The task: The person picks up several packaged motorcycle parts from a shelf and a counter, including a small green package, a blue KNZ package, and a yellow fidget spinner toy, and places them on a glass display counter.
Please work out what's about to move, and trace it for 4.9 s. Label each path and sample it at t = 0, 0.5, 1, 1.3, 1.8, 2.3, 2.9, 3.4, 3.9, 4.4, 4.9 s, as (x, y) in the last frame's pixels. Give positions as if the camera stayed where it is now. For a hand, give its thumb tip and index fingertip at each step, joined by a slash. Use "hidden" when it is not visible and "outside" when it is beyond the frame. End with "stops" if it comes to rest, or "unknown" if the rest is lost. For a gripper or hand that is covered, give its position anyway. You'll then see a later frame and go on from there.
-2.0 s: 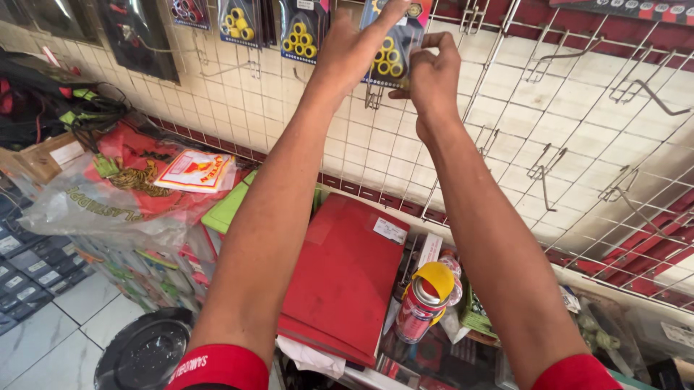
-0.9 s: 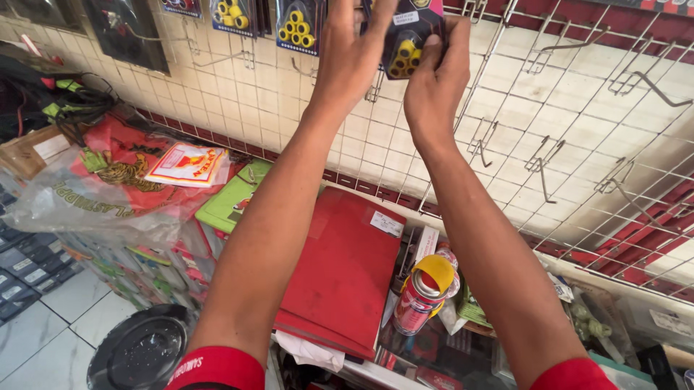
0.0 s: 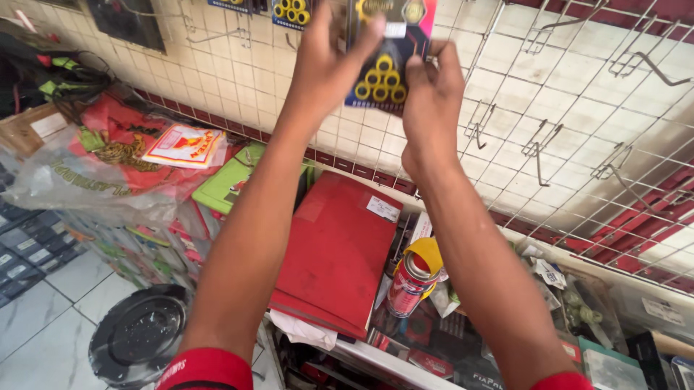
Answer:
blister pack of yellow rollers: (386, 54) (339, 170) (335, 315) outside outside hidden hidden hidden hidden hidden hidden
left hand: (379, 30)/(371, 23) (337, 189)/(336, 179) (324, 338)/(320, 322) outside outside unknown
right hand: (413, 61)/(409, 54) (362, 180)/(362, 169) (350, 326)/(340, 299) outside outside unknown

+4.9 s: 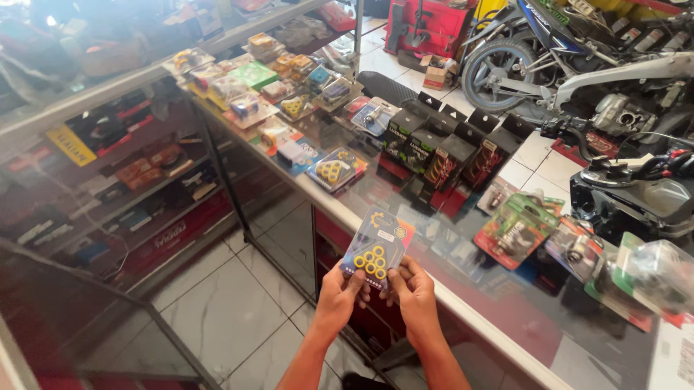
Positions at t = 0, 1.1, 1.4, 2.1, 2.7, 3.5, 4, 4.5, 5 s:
blister pack of yellow rollers: (377, 249) (375, 209) (370, 209) (365, 206) (365, 205) (361, 204) (361, 204) hidden hidden
left hand: (364, 270)/(368, 270) (355, 207)/(354, 189) (327, 173)/(332, 156) (312, 186)/(327, 162) (315, 185)/(329, 161) (343, 207)/(353, 184) outside outside outside
right hand: (392, 269)/(389, 257) (357, 214)/(383, 193) (347, 207)/(373, 194) (332, 195)/(355, 177) (334, 195)/(352, 174) (357, 219)/(374, 205) outside outside outside

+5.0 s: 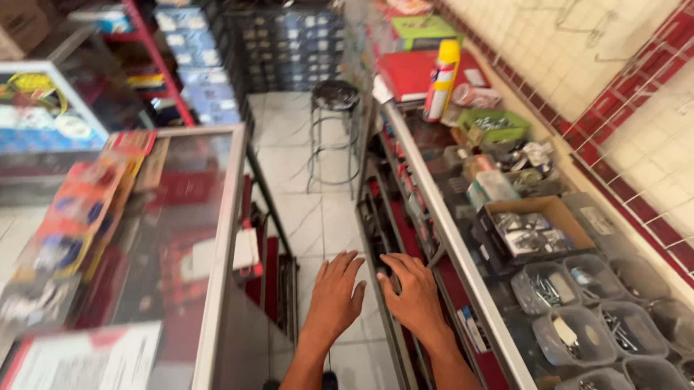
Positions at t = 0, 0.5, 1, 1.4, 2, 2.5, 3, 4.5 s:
left hand: (364, 286)/(362, 258) (375, 223)/(374, 200) (393, 165)/(394, 145) (410, 124)/(412, 106) (429, 56)/(434, 42) outside outside outside
right hand: (381, 277)/(383, 257) (394, 214)/(401, 201) (406, 150)/(412, 140) (419, 104)/(424, 94) (440, 49)/(444, 38) outside outside outside

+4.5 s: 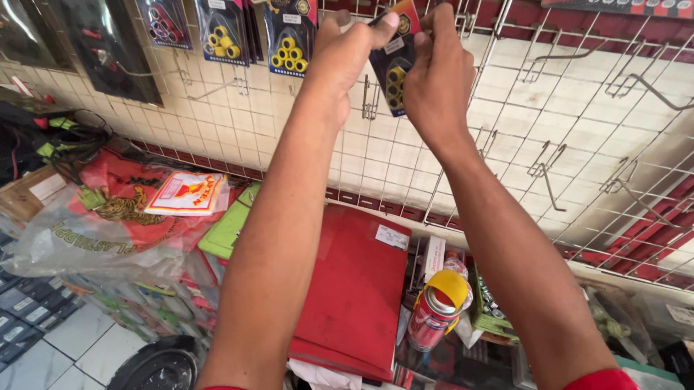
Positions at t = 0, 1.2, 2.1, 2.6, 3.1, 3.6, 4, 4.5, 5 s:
blister pack of yellow rollers: (397, 60) (377, 103) outside outside hidden hidden hidden hidden hidden
left hand: (391, 22)/(357, 13) (374, 104)/(361, 91) outside outside unknown
right hand: (425, 32)/(426, 25) (412, 81)/(408, 84) outside/(388, 372) outside outside unknown

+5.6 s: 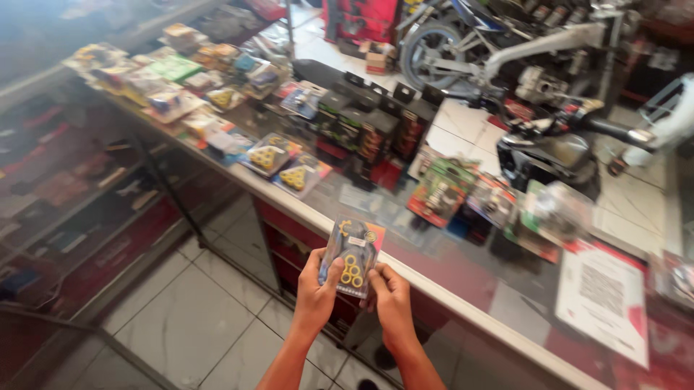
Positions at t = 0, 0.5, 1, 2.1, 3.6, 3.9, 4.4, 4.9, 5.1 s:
blister pack of yellow rollers: (352, 258) (329, 208) (329, 185) (316, 174) (312, 168) (312, 168) (312, 168) hidden hidden
left hand: (340, 259)/(340, 252) (315, 201)/(304, 189) (295, 164)/(289, 148) (273, 161)/(276, 145) (278, 166)/(280, 145) (306, 185)/(312, 166) (445, 343)/(472, 325) outside outside
right hand: (371, 270)/(362, 275) (341, 217)/(339, 210) (338, 188)/(337, 184) (312, 172)/(325, 169) (309, 172)/(320, 168) (330, 192)/(341, 188) (481, 358)/(493, 350) outside outside

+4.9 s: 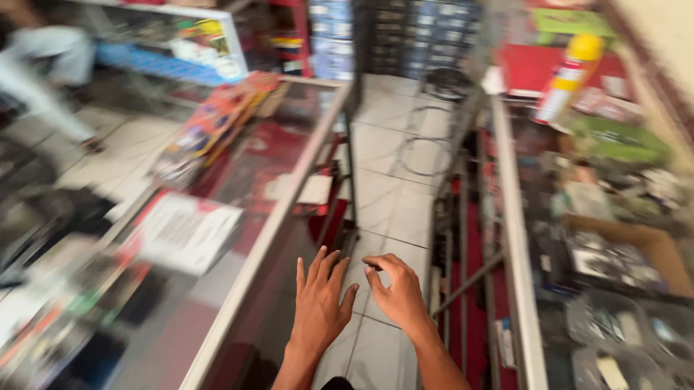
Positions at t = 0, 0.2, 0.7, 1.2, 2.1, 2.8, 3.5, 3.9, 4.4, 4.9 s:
left hand: (354, 286)/(345, 259) (388, 256)/(385, 232) (431, 183)/(434, 161) (437, 143)/(441, 124) (491, 62)/(499, 44) outside outside outside outside outside
right hand: (367, 269)/(365, 261) (401, 249)/(400, 240) (443, 179)/(446, 173) (449, 134)/(453, 129) (506, 48)/(507, 44) outside outside outside outside outside

